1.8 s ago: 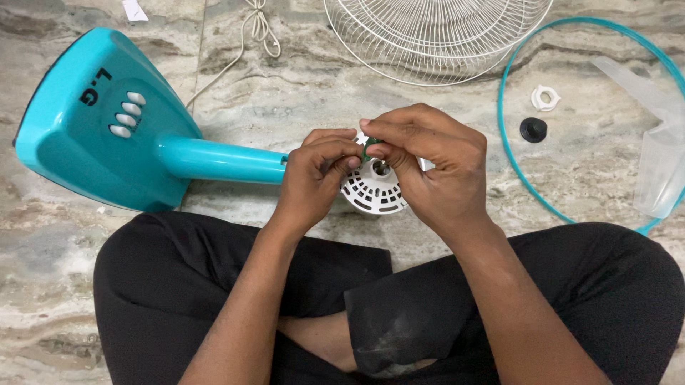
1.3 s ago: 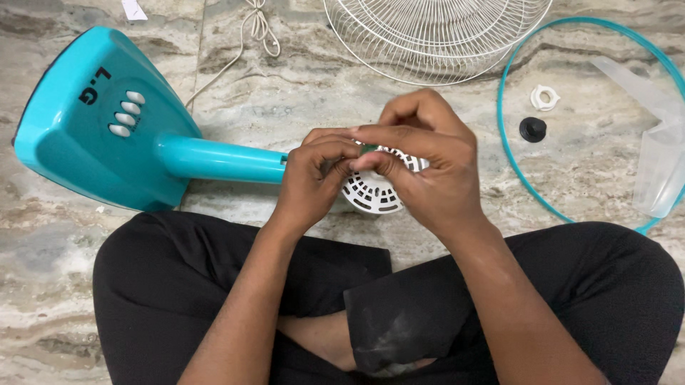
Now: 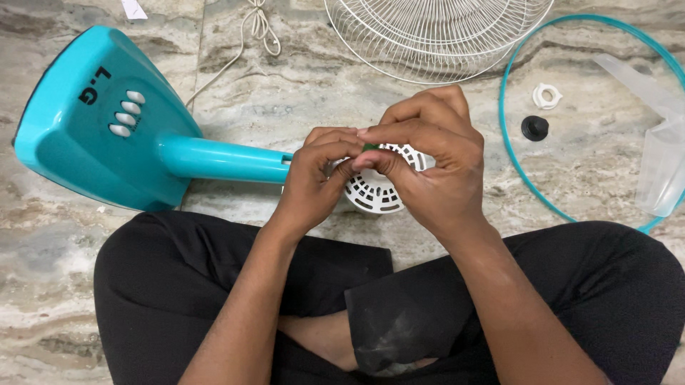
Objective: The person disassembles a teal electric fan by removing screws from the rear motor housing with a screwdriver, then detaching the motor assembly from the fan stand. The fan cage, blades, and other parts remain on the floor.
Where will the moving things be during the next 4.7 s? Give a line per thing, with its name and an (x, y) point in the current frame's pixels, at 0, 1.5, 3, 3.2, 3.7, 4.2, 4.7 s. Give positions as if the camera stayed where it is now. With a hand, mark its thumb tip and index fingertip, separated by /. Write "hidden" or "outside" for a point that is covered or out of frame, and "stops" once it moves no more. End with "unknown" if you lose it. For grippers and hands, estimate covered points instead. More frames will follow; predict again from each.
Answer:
right hand: (352, 160)/(362, 135) (366, 143)/(367, 123) (363, 137)/(363, 125) (357, 149)/(365, 126) (355, 148)/(361, 124) (359, 137)/(359, 121) (358, 145)/(363, 122)

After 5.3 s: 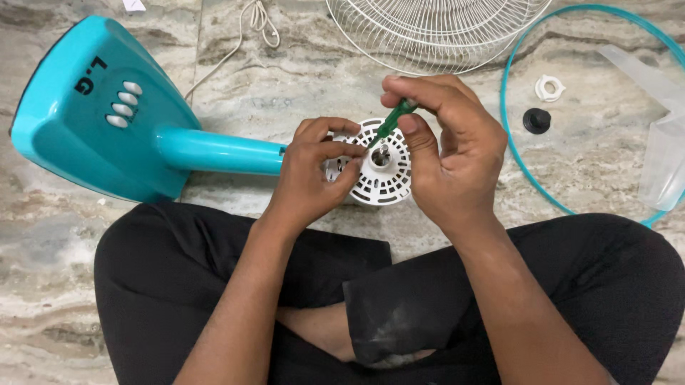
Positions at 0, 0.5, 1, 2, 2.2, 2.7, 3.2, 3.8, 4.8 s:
green-handled screwdriver: (389, 124) (389, 130) (398, 135) (398, 139) (399, 140) (398, 142) (407, 135) (429, 139) (528, 139)
left hand: (356, 165)/(365, 153) (350, 162)/(352, 157) (347, 166)/(352, 157) (362, 152)/(349, 148) (358, 158)/(346, 145) (350, 168)/(354, 156) (354, 152)/(345, 143) (383, 134)/(385, 126) (482, 118)/(475, 102)
right hand: (392, 115)/(391, 89) (398, 114)/(398, 94) (401, 114)/(403, 96) (396, 122)/(406, 92) (396, 121)/(405, 92) (394, 120)/(406, 95) (421, 107)/(426, 75) (392, 119)/(382, 131) (489, 118)/(484, 101)

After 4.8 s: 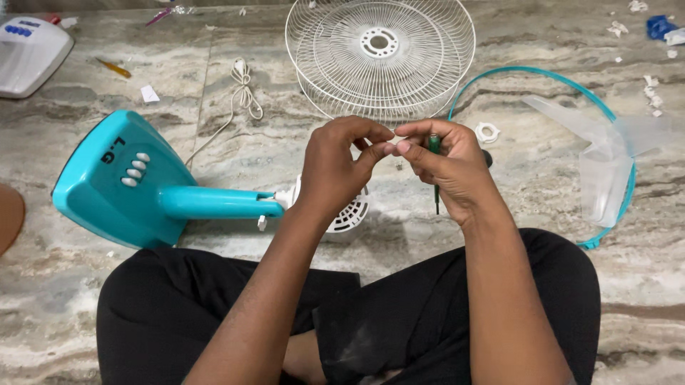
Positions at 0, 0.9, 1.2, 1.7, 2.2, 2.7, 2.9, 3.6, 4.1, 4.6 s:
green-handled screwdriver: (435, 160) (416, 151) (419, 154) (419, 154) (418, 153) (415, 154) (414, 153) (423, 140) (402, 140) (363, 134)
small metal screw: (392, 143) (395, 160) (396, 159) (396, 160) (395, 160) (394, 159) (392, 159) (388, 167) stops
left hand: (395, 147)/(388, 136) (362, 193)/(356, 171) (365, 192)/(358, 169) (365, 191)/(356, 169) (365, 191)/(356, 168) (364, 192)/(355, 170) (364, 192)/(355, 170) (363, 189)/(355, 168) (335, 170)/(335, 162) (341, 241)/(318, 169)
right hand: (402, 147)/(400, 134) (401, 159)/(406, 155) (405, 162)/(409, 159) (404, 161)/(405, 156) (403, 161)/(405, 157) (403, 162)/(404, 158) (400, 159)/(403, 156) (418, 150)/(421, 147) (392, 132)/(397, 119) (358, 129)/(366, 113)

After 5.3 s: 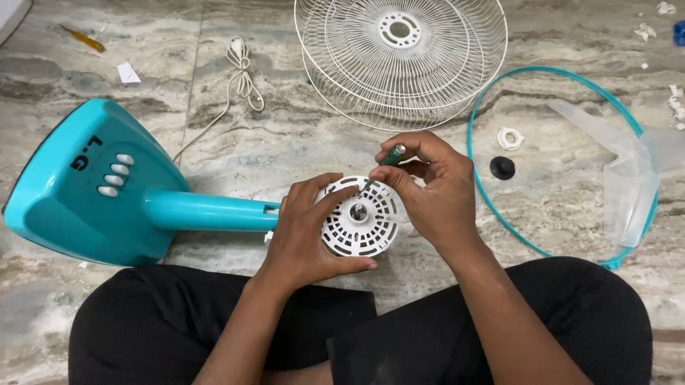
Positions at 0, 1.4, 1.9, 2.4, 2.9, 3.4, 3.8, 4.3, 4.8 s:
green-handled screwdriver: (385, 164) (369, 177) (369, 176) (376, 180) (369, 184) (373, 177) (379, 174) (373, 183) (367, 179)
right hand: (374, 171)/(382, 149) (357, 185)/(362, 170) (377, 181)/(349, 153) (352, 197)/(358, 145) (362, 193)/(363, 179) (355, 192)/(360, 163) (368, 179)/(367, 151) (356, 195)/(359, 165) (363, 175)/(355, 166)

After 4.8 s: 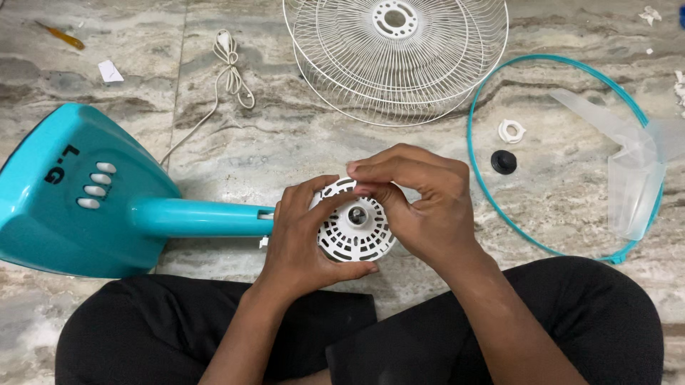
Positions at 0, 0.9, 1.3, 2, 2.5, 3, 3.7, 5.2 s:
green-handled screwdriver: (364, 186) (368, 181) (376, 176) (375, 178) (367, 186) (374, 178) stops
right hand: (360, 182)/(351, 173) (378, 169)/(361, 157) (362, 185)/(365, 161) (358, 190)/(362, 158) (376, 188)/(349, 171) (376, 171)/(367, 156) (372, 176)/(370, 154) (377, 173)/(368, 158)

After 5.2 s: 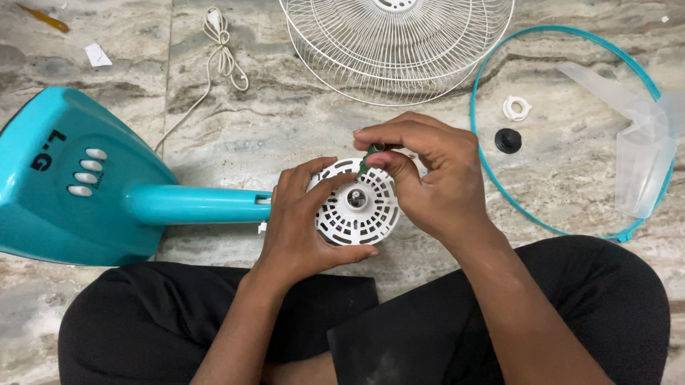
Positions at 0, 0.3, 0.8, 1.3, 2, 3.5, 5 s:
right hand: (367, 154)/(357, 138) (353, 168)/(345, 140) (374, 151)/(349, 137) (370, 151)/(368, 121) (358, 162)/(359, 138) (368, 152)/(345, 135) (354, 166)/(346, 133)

